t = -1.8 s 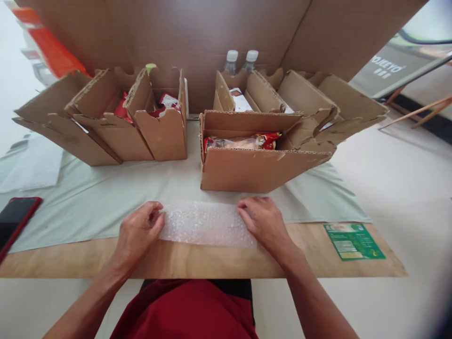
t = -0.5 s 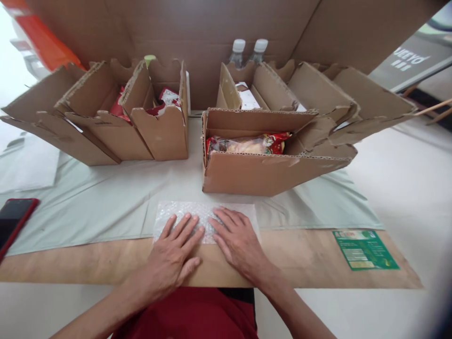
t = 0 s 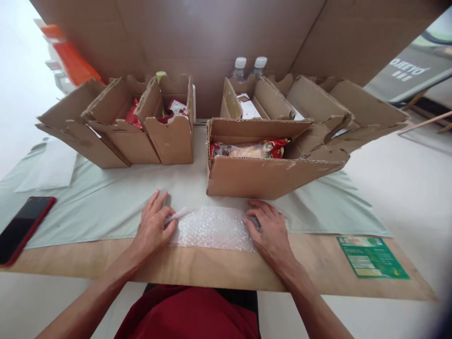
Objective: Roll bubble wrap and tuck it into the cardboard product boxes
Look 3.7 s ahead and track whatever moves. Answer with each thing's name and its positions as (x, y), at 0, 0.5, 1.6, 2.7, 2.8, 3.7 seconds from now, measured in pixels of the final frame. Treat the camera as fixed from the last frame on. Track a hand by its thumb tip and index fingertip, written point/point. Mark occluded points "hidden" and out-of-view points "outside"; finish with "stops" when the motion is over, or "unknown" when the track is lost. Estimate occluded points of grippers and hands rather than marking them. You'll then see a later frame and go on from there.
bubble wrap strip: (210, 229) (184, 231) (180, 210) (181, 217) (180, 219) (178, 228)
left hand: (170, 218)/(171, 215) (179, 189)/(181, 170) (170, 238)/(172, 218) (170, 239)/(173, 230) (172, 246)/(173, 231) (169, 242)/(175, 235)
right hand: (249, 215)/(247, 215) (204, 267)/(193, 246) (208, 235)/(203, 222) (199, 246)/(191, 241) (199, 246)/(190, 241) (198, 239)/(192, 234)

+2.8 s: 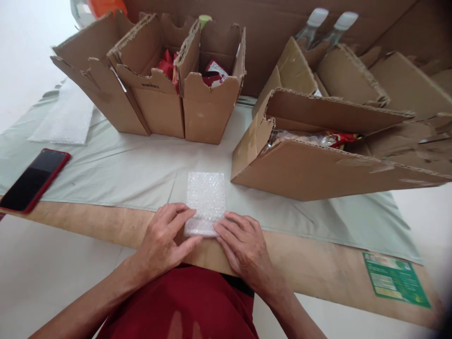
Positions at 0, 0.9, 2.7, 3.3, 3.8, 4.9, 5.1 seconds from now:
bubble wrap strip: (206, 204) (203, 214) outside (294, 218) stops
cardboard box with rice cracker pack: (332, 153) (332, 153) (366, 157) (392, 140) (367, 176) (286, 191) (271, 193)
left hand: (195, 230)/(197, 215) (191, 225)/(199, 220) (297, 179)/(319, 185) (287, 172)/(308, 100) (277, 213)/(264, 170) (214, 193)/(198, 161) (222, 221)/(201, 186)
right hand: (222, 235)/(213, 229) (224, 229)/(216, 221) outside outside (360, 225)/(354, 220) (332, 255)/(332, 224) (307, 214)/(295, 200)

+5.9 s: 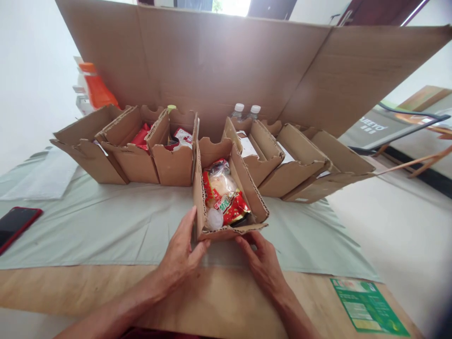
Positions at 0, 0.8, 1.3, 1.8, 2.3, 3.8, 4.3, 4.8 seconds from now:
cardboard box with rice cracker pack: (226, 193) (211, 156) (213, 135) stops
cardboard box with dark red pouch: (174, 151) (174, 151) (174, 151) (172, 155) (243, 189) stops
bubble wrap strip: hidden hidden hidden hidden hidden (27, 167) (46, 163) (60, 224)
left hand: (204, 239)/(201, 213) (203, 191)/(205, 182) (180, 281)/(197, 266) (154, 257)/(161, 242) (140, 248)/(128, 219) (136, 244)/(149, 230) (66, 180)/(57, 176) (140, 228)/(140, 240)
right hand: (237, 236)/(234, 236) (239, 239)/(233, 239) (216, 211)/(210, 203) (181, 169)/(177, 172) (295, 249)/(296, 228) unknown

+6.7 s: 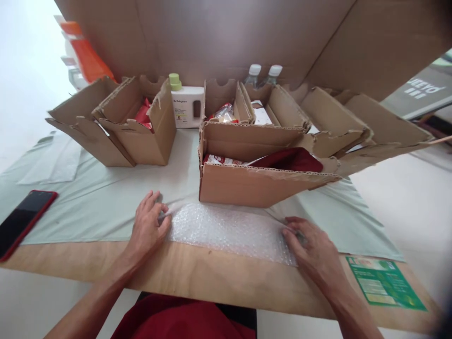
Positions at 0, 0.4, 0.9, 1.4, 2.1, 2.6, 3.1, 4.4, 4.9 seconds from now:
bubble wrap strip: (230, 229) (189, 246) (171, 232) (168, 205) (167, 219) (168, 228) (172, 240) (182, 261) (217, 229)
left hand: (164, 214)/(165, 212) (155, 175)/(160, 162) (135, 283)/(157, 242) (159, 229)/(165, 206) (160, 249)/(169, 234) (161, 254)/(169, 240) (161, 259)/(167, 237) (176, 264)/(171, 225) (210, 176)/(229, 162)
right hand: (287, 229)/(285, 232) (226, 293)/(222, 252) (196, 288)/(181, 277) (199, 256)/(190, 238) (194, 254)/(187, 242) (191, 256)/(183, 246) (192, 261)/(185, 249) (195, 278)/(193, 244) unknown

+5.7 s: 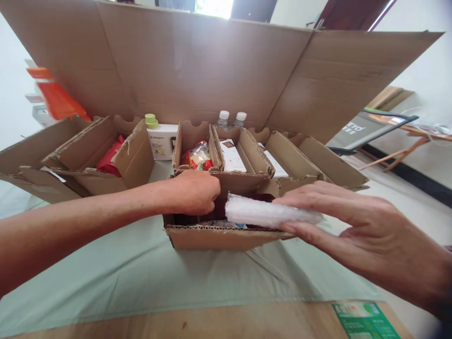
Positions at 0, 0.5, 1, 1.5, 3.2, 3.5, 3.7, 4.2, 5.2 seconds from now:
cardboard box with dark red pouch: (230, 215) (230, 215) (230, 215) (225, 217) (174, 230) (167, 227) (163, 221) (152, 214) (138, 211)
bubble wrap strip: (268, 213) (224, 222) (87, 260) stops
left hand: (207, 202)/(205, 207) (207, 200)/(204, 207) (207, 198)/(204, 210) (200, 247)/(184, 211) unknown
right hand: (287, 217)/(275, 209) (244, 220)/(246, 224) (291, 205)/(280, 198) (252, 249)/(247, 230) (186, 281)/(191, 254) (189, 281)/(190, 266) (184, 270)/(184, 269) (180, 264)/(180, 265) (176, 260)/(176, 262)

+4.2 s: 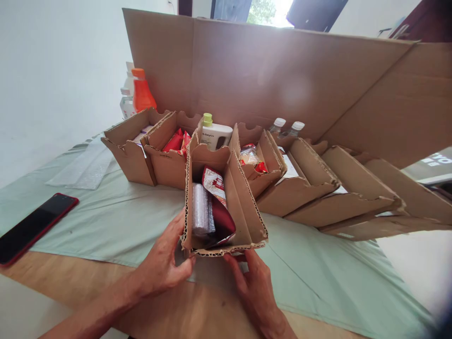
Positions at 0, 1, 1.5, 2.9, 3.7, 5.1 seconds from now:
cardboard box with dark red pouch: (219, 200) (213, 194) (212, 167) (212, 151) stops
cardboard box with bright red snack bags: (172, 151) (172, 151) (172, 151) (172, 151) (171, 155) (255, 230)
left hand: (188, 252)/(195, 210) (181, 243)/(188, 208) (189, 195)/(181, 207) (179, 243)/(189, 229) (136, 208)/(135, 198) (198, 249)/(196, 222)
right hand: (229, 252)/(228, 252) (225, 247)/(224, 249) (225, 217)/(221, 218) (222, 217)/(216, 216) (171, 164)/(166, 166) (273, 279)/(275, 268)

